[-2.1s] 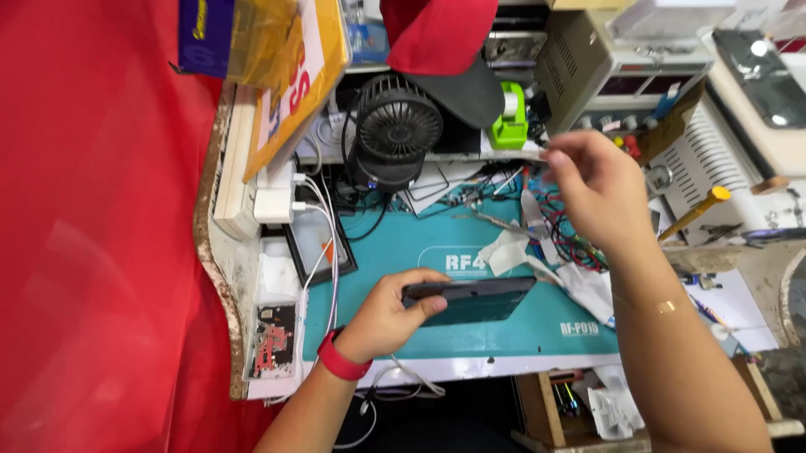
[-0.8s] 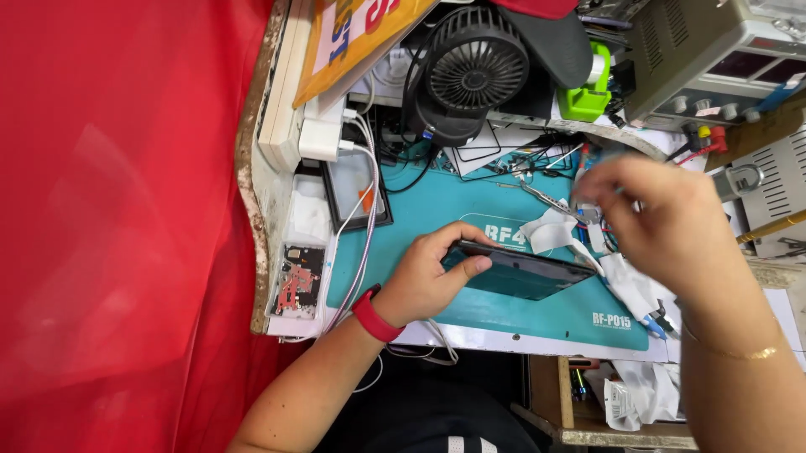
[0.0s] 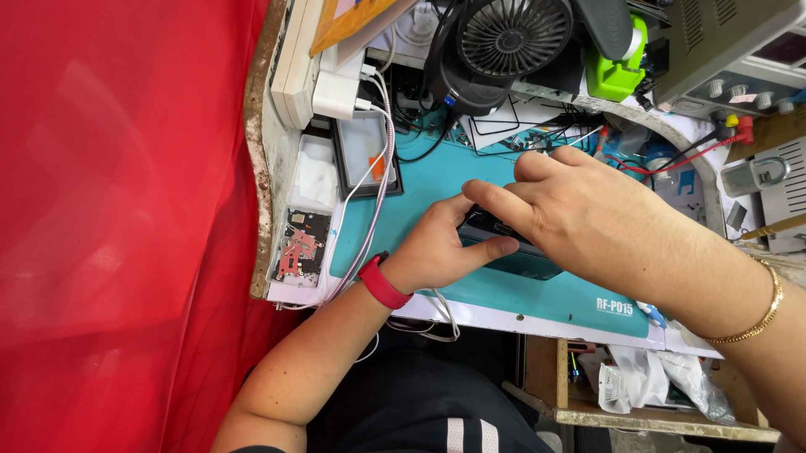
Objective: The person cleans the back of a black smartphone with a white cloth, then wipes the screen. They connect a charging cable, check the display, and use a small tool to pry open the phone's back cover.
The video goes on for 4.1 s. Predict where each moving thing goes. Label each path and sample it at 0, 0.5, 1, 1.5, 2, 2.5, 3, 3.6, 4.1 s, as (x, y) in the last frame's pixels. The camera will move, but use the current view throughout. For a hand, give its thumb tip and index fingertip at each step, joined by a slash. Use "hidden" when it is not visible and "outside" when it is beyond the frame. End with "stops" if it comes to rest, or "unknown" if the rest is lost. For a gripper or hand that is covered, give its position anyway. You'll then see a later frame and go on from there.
black foldable smartphone: (514, 248) (525, 254) (543, 250) (549, 255) (549, 255) (550, 252) (533, 249) (533, 252) (543, 258)
left hand: (515, 242)/(510, 213) (508, 236)/(507, 227) (512, 236)/(501, 220) (516, 240)/(515, 234) (514, 240)/(508, 233) (523, 239)/(522, 225) (516, 244)/(519, 214) (534, 234)/(516, 216) (537, 254)/(526, 239)
right hand: (529, 217)/(479, 190) (507, 218)/(490, 185) (506, 223)/(499, 204) (603, 100)/(597, 103) (642, 57)/(668, 46) (647, 95)/(648, 100) (599, 226)/(525, 192) (557, 214)/(502, 191) (542, 238)/(546, 247)

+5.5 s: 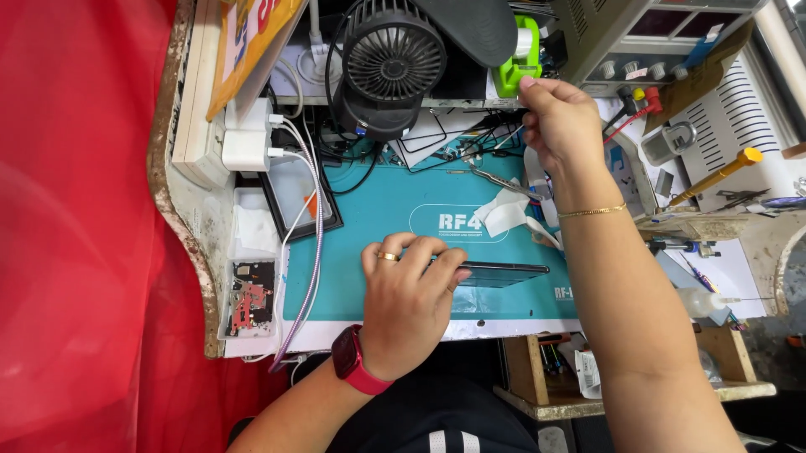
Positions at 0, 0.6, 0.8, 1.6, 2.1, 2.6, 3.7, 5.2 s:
black foldable smartphone: (489, 273) (493, 262) (484, 266) (501, 269) (501, 271) (504, 271) (514, 270) (477, 267)
left hand: (461, 264)/(462, 263) (470, 272)/(466, 232) (487, 283)/(464, 232) (492, 260)/(466, 254) (490, 269)/(470, 269) (493, 267)/(475, 238) (498, 254)/(486, 264) (512, 243)/(492, 235)
right hand: (522, 79)/(525, 85) (538, 245)/(535, 230) (538, 241)/(484, 222) (506, 226)/(484, 185) (496, 256)/(504, 265) (477, 260)/(494, 261) (534, 79)/(536, 85) (528, 244)/(458, 221)

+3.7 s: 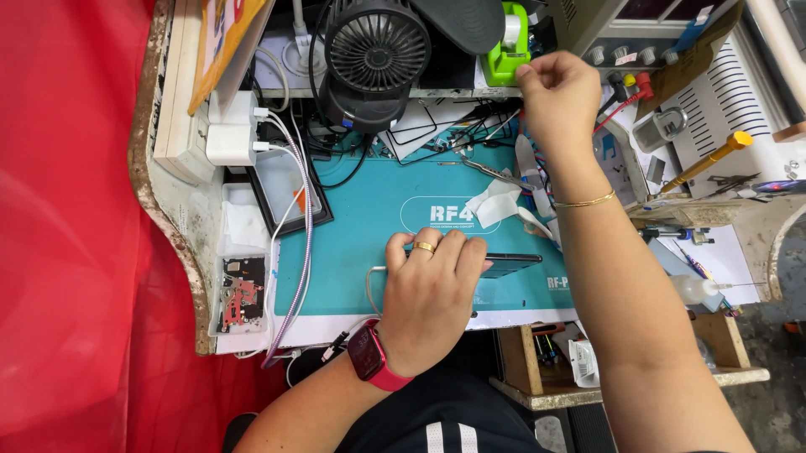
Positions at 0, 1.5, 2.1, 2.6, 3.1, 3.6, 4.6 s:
black foldable smartphone: (501, 263) (466, 261) (496, 252) (503, 254) (465, 222) (441, 269) (428, 258)
left hand: (485, 248)/(474, 258) (500, 236)/(480, 229) (514, 249)/(479, 253) (515, 252)/(485, 245) (411, 178)/(422, 184) (380, 253)/(411, 229) (369, 256)/(391, 233)
right hand: (522, 68)/(524, 74) (516, 237)/(444, 215) (516, 244)/(518, 248) (486, 266)/(504, 262) (509, 268)/(495, 222) (500, 322)/(513, 265) (501, 339)/(500, 312)

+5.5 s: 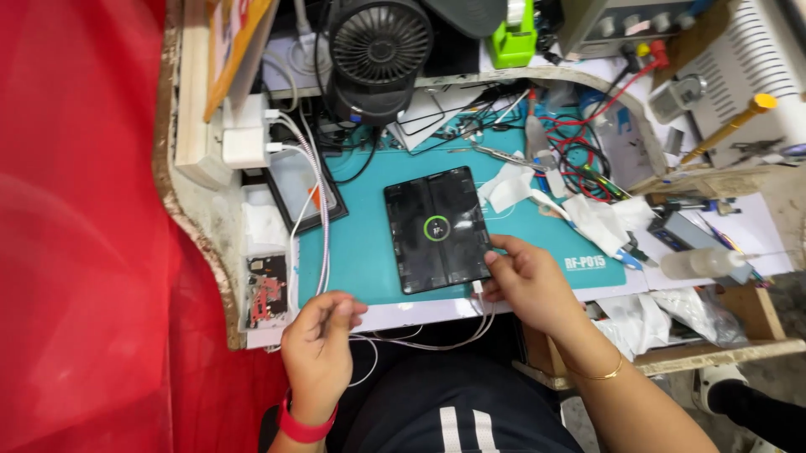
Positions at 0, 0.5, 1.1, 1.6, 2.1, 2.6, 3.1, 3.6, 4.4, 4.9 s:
white cloth: (593, 223) (593, 223) (593, 223) (593, 223) (593, 223) (593, 223) (548, 255) (527, 300) (507, 317) (568, 142)
clear needle-tip squeeze bottle: (700, 263) (700, 263) (700, 263) (700, 263) (700, 263) (700, 263) (700, 263) (700, 263) (668, 280) (714, 289)
left hand: (343, 302)/(350, 302) (353, 320)/(359, 366) (387, 305)/(449, 292) (414, 353)/(471, 321) (425, 361)/(429, 387) (387, 289)/(388, 296) (485, 295)/(483, 276) (522, 280)/(515, 297) (510, 290)/(485, 323) (558, 191)/(534, 149)
right hand: (488, 254)/(481, 243) (490, 282)/(502, 273) (562, 342)/(558, 318) (446, 381)/(444, 309) (670, 305)/(670, 293) (616, 256)/(616, 241) (576, 253)/(567, 258) (708, 284)/(712, 281) (654, 289)/(684, 259) (697, 294)/(734, 271)

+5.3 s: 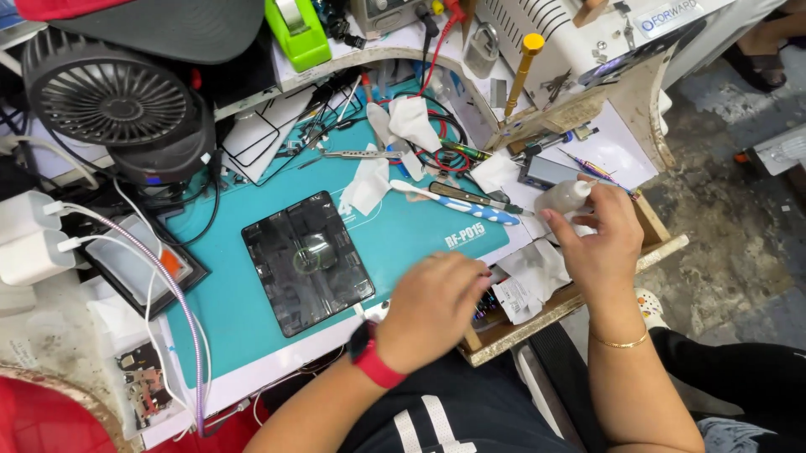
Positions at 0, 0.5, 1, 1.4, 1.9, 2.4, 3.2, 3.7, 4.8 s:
white cloth: (535, 268) (546, 257) (425, 307) (333, 341) (356, 339) (482, 301) (301, 352) (245, 371) (388, 335)
clear needle-tip squeeze bottle: (562, 199) (563, 202) (538, 210) (415, 247) (417, 292) (652, 262) (410, 240) (388, 232) (556, 203)
left hand: (485, 284)/(486, 273) (532, 278)/(537, 275) (395, 282)/(395, 298) (291, 327)/(310, 321) (342, 295)/(355, 307) (468, 278)/(487, 272) (288, 366)/(291, 355) (243, 372)/(244, 371) (376, 328)/(367, 326)
right hand: (547, 207)/(582, 180) (550, 211)/(579, 183) (523, 226)/(545, 191) (429, 260)/(404, 229) (389, 323)/(396, 292) (599, 271)/(619, 245) (417, 260)/(404, 229) (414, 227)/(378, 218) (436, 332)/(438, 289)

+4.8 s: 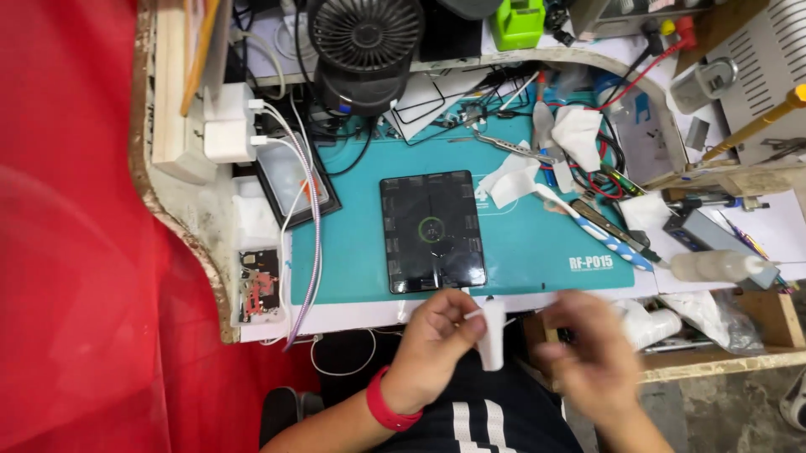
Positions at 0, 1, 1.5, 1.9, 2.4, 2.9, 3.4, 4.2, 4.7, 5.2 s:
white cloth: (491, 331) (416, 259) (442, 204) (406, 230) (405, 187) (391, 203) (385, 182) (414, 256) (398, 268) (431, 272)
left hand: (484, 320)/(475, 315) (412, 289)/(380, 236) (413, 289)/(380, 236) (411, 287)/(379, 234) (411, 288)/(373, 234) (411, 290)/(373, 236) (412, 291)/(373, 237) (421, 305)/(374, 236) stops
right hand: (545, 347)/(563, 307) (429, 285)/(411, 265) (460, 228)/(434, 207) (418, 255)/(400, 232) (420, 204)/(399, 188) (406, 218)/(387, 205) (407, 198)/(382, 185) (425, 282)/(407, 259) (407, 296)/(396, 278) (447, 300)/(426, 277)

